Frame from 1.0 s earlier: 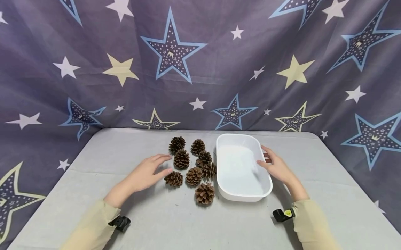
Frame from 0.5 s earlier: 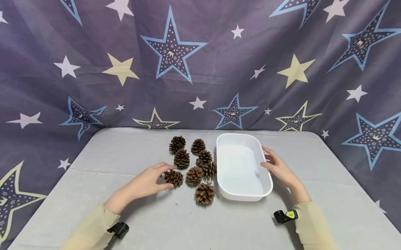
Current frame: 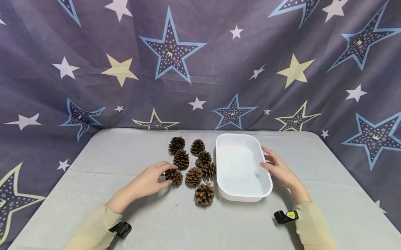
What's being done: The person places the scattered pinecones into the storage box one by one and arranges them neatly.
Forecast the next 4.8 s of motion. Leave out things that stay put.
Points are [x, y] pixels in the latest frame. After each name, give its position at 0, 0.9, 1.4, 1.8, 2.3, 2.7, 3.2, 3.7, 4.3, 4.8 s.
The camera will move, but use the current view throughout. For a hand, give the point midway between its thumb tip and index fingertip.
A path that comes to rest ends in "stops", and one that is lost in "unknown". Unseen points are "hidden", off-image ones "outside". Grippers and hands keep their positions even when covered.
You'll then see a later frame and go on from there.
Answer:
small brown pinecone: [174, 178] [180, 164] [186, 156] [196, 153] [208, 150] [220, 148] [233, 149] [240, 148] stops
left hand: [171, 173] [182, 158] [189, 151] [197, 148] [210, 145] [222, 143] [234, 145] [240, 146] stops

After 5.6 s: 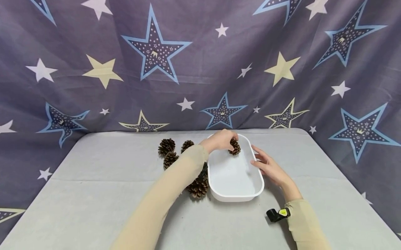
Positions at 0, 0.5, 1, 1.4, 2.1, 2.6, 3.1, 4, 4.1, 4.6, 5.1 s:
small brown pinecone: [187, 146] [187, 146] [187, 146] [187, 146] [187, 146] [188, 148] [188, 148] [190, 142] [191, 141] [199, 141] [204, 138]
left hand: [232, 145] [230, 145] [222, 140] [213, 140] [194, 141] [188, 142] [188, 143] [189, 138] [191, 137] [199, 138] [206, 135]

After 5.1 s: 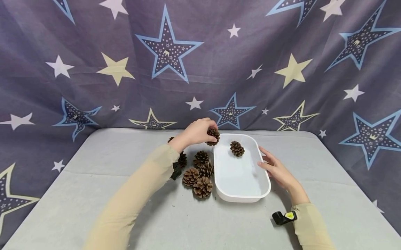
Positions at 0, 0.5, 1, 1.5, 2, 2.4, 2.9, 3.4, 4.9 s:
small brown pinecone: [212, 138] [223, 140] [226, 146] [224, 148] stops
left hand: [214, 135] [225, 138] [228, 143] [226, 145] [224, 145] [223, 146] [223, 146] [222, 145] [210, 139]

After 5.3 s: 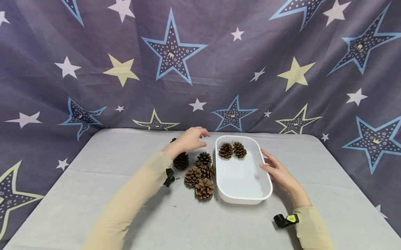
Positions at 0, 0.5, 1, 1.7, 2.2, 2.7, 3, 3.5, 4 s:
left hand: [205, 140] [195, 140] [184, 139] [174, 142] [172, 143] [172, 141] [174, 140] stops

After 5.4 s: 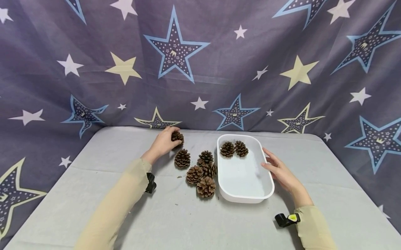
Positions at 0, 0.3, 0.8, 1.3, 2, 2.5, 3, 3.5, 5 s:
dark brown pinecone: [177, 139] [178, 138] [185, 138] [196, 138] [208, 137] [222, 139] [236, 148] [242, 153] [247, 159]
left hand: [177, 134] [178, 133] [186, 134] [196, 133] [209, 133] [223, 134] [236, 143] [242, 149] [244, 157]

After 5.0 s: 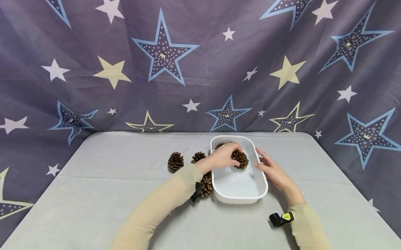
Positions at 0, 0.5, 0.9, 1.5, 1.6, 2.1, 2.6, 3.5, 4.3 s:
left hand: [237, 158] [238, 156] [237, 156] [235, 155] [234, 155] [220, 148] [202, 146] [178, 149] [175, 154]

